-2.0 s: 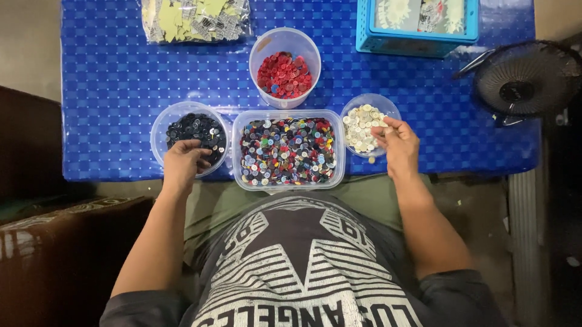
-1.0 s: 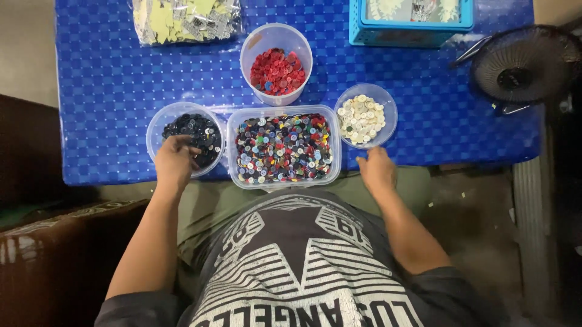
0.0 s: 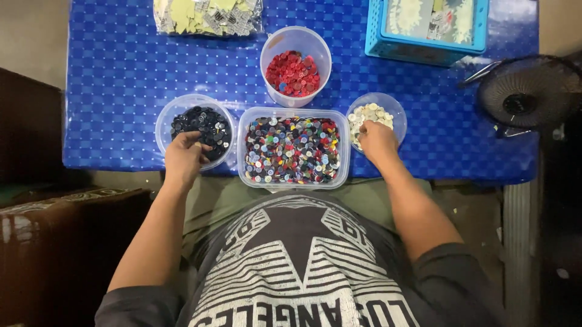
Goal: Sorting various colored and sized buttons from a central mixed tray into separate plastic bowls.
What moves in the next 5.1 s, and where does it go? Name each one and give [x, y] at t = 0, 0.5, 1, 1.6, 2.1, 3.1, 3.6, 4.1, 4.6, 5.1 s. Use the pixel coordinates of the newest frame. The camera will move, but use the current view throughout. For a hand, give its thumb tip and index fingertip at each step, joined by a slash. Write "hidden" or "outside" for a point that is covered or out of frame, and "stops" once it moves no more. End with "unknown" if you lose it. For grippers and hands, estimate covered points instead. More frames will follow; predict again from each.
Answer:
left hand: [196, 148]/[197, 137] [198, 146]/[197, 136] [179, 134]/[187, 128] [276, 146]/[275, 127] [225, 126]/[217, 116] [285, 165]/[282, 145] [280, 159]/[279, 142] [281, 143]/[281, 144] [287, 148]/[282, 143] [281, 159]/[278, 148]
right hand: [362, 136]/[364, 132] [353, 128]/[356, 127] [250, 142]/[246, 133] [271, 144]/[273, 142] [370, 127]/[369, 122] [311, 163]/[312, 153] [311, 165]/[312, 155] stops

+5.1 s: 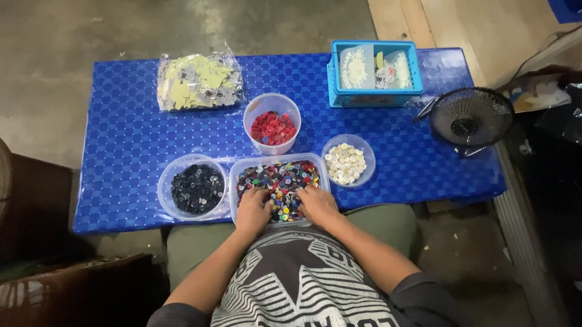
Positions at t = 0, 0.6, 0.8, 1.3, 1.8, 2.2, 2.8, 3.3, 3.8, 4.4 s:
small bunch of mixed buttons: hidden [302, 195] [300, 196] [294, 206] [297, 206] [294, 205] [300, 199] [288, 151] [293, 166] [298, 182]
left hand: [272, 202]/[267, 192] [272, 203]/[269, 194] [271, 202]/[268, 192] [287, 200]/[285, 192] [289, 201]/[286, 203] [274, 203]/[269, 203] [272, 202]/[268, 202] [271, 202]/[268, 203] [269, 203]/[267, 204] [266, 200]/[265, 201]
right hand: [300, 207]/[300, 197] [307, 186]/[298, 182] [310, 182]/[297, 182] [298, 193]/[288, 196] [299, 191]/[288, 194] [297, 199]/[289, 193] [300, 188]/[294, 187] [289, 144]/[287, 139] [301, 135]/[297, 133] [297, 178]/[289, 171]

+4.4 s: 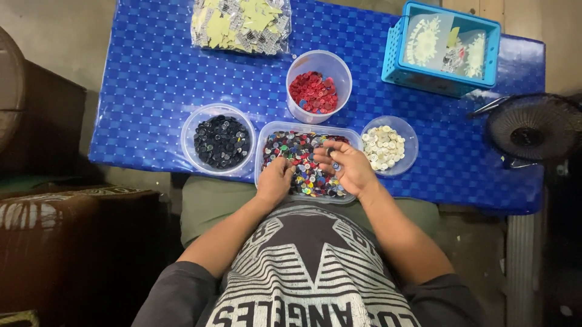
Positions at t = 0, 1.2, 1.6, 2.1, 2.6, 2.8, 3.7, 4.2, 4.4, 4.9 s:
small bunch of mixed buttons: [331, 158] hidden [309, 156] [329, 173] [333, 174] [335, 175] [339, 127] hidden hidden hidden
left hand: [292, 168]/[290, 170] [293, 172]/[289, 173] [295, 169]/[293, 167] [293, 168]/[290, 169] [293, 169]/[291, 170] [293, 170]/[292, 171] [294, 170]/[292, 170] [293, 169]/[292, 169] [291, 164]/[291, 164] [311, 165]/[313, 168]
right hand: [332, 154]/[324, 144] [275, 148]/[273, 148] [310, 154]/[302, 145] [330, 167]/[323, 157] [335, 169]/[329, 162] [335, 170]/[330, 164] [338, 133]/[333, 116] [338, 107]/[338, 84] [331, 143]/[323, 127] [319, 167]/[317, 164]

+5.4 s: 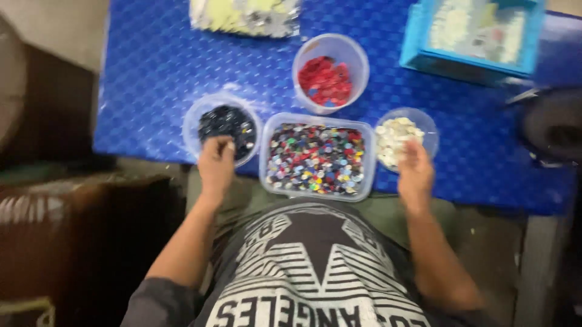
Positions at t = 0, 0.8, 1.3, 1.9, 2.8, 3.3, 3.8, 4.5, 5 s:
left hand: [230, 145]/[231, 140] [242, 131]/[239, 131] [266, 147]/[272, 147] [305, 167]/[305, 157] [288, 145]/[317, 154] [290, 148]/[320, 159] [300, 151]/[323, 158] [318, 172]/[318, 167] [318, 181]/[319, 166]
right hand: [400, 160]/[407, 144] [348, 179]/[347, 171] [345, 178]/[346, 171] [340, 179]/[340, 174] [323, 169]/[322, 160] [319, 170]/[320, 167] [321, 169]/[318, 166] [322, 172]/[321, 168] [320, 176]/[319, 174]

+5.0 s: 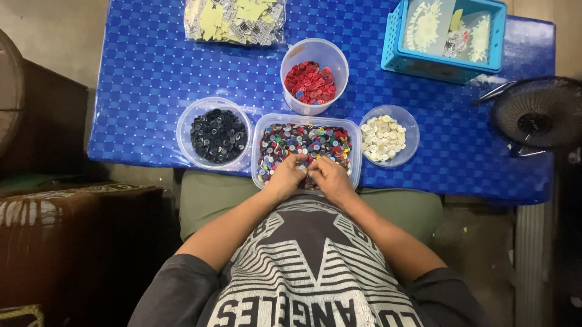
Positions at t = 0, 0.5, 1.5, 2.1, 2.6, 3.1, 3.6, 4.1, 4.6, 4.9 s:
left hand: [309, 176]/[309, 162] [309, 169]/[310, 164] [311, 173]/[309, 173] [249, 142]/[245, 133] [308, 146]/[305, 138] [303, 148]/[296, 144] [295, 156]/[295, 153] [302, 163]/[301, 161] [293, 158]/[295, 157] [284, 155]/[285, 144]
right hand: [310, 171]/[310, 169] [317, 169]/[314, 167] [316, 170]/[313, 165] [307, 152]/[308, 152] [386, 151]/[388, 142] [359, 152]/[357, 145] [341, 165]/[343, 168] [334, 176]/[330, 175] [335, 163]/[329, 158] [329, 164]/[329, 157]

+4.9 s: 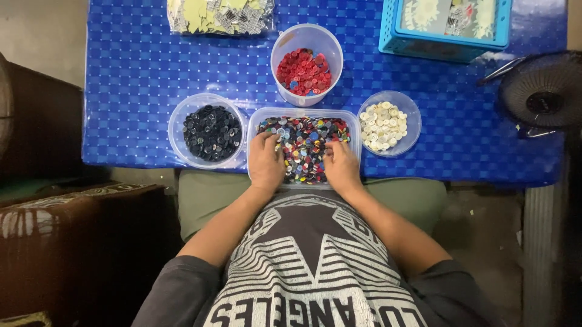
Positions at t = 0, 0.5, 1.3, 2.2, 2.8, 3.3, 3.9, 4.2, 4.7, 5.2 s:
left hand: [279, 149]/[278, 138] [279, 149]/[272, 129] [280, 151]/[280, 132] [285, 152]/[286, 146] [287, 153]/[283, 152] [282, 147]/[278, 149] [290, 155]/[286, 155] [287, 151]/[287, 150] [294, 152]/[289, 155] [288, 152]/[290, 153]
right hand: [325, 156]/[325, 148] [321, 156]/[336, 132] [321, 149]/[319, 130] [321, 158]/[317, 152] [311, 159]/[307, 154] [290, 151]/[296, 153] [294, 155]/[293, 150] [382, 127]/[379, 127] [359, 135]/[356, 128] [335, 144]/[335, 148]

